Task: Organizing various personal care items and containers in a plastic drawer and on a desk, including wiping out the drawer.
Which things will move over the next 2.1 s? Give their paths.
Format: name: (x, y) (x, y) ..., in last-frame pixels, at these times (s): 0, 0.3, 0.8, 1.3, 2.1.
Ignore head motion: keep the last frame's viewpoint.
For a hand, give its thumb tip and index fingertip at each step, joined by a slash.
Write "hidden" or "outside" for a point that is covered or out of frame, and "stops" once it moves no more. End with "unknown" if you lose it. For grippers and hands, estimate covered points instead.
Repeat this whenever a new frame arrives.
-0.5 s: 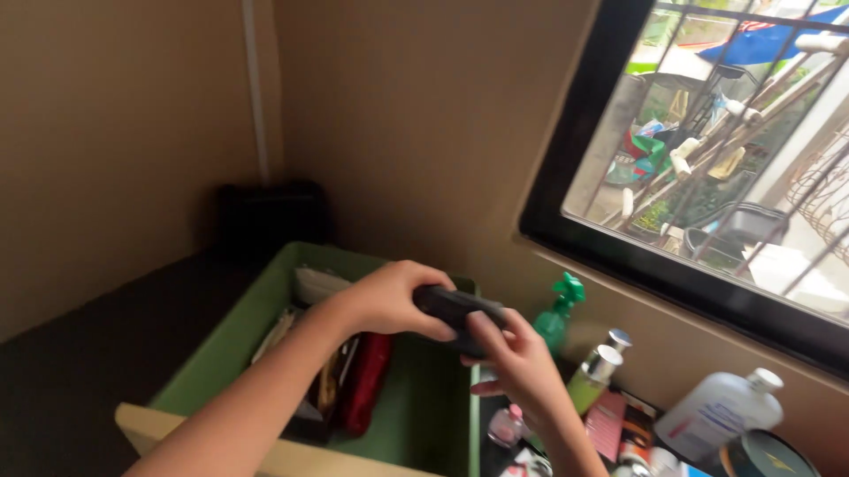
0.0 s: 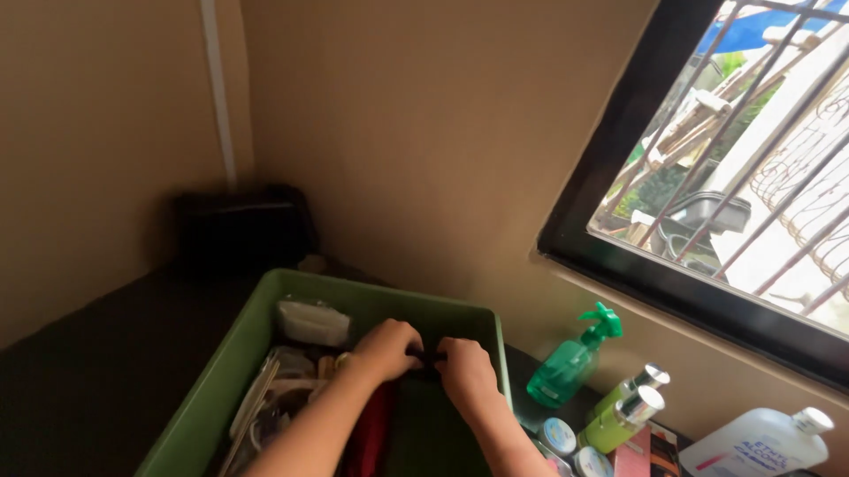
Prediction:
left hand: (416, 369)/(422, 350) (415, 355)/(415, 355) (410, 361)/(429, 344) (568, 355)/(579, 313) outside
right hand: (438, 362)/(439, 353) (447, 356)/(445, 352) (400, 374)/(441, 342) (665, 374)/(700, 335) outside

